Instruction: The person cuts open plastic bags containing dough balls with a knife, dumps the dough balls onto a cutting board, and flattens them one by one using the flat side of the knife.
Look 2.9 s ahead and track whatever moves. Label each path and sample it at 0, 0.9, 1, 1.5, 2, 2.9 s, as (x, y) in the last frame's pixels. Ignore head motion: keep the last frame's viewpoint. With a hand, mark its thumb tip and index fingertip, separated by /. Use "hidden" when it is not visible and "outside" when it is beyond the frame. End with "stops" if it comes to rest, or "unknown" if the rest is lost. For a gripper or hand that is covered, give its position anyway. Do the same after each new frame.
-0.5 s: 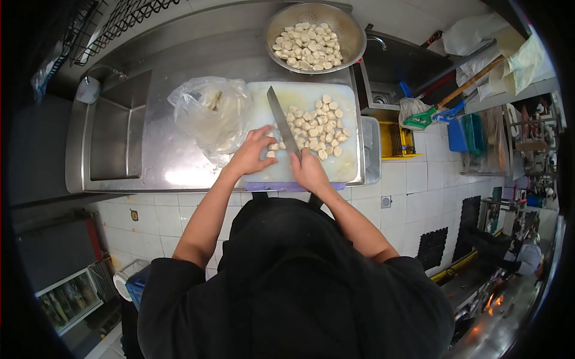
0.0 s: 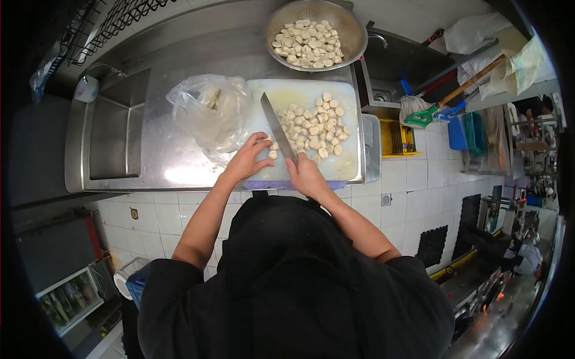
large kitchen knife: (279, 130) (283, 149) (282, 149) (279, 123) (338, 120) (345, 127)
bunch of cut dough pieces: (317, 127) (317, 127) (317, 127) (317, 127) (323, 132) (340, 124)
left hand: (273, 163)/(271, 145) (274, 157)/(272, 144) (274, 157)/(272, 144) (279, 154)/(276, 141) (310, 123)/(310, 114) (353, 127)/(344, 113)
right hand: (288, 161)/(297, 164) (298, 180)/(309, 182) (298, 181)/(308, 183) (291, 154)/(301, 154) (344, 156)/(349, 161) (350, 163)/(350, 173)

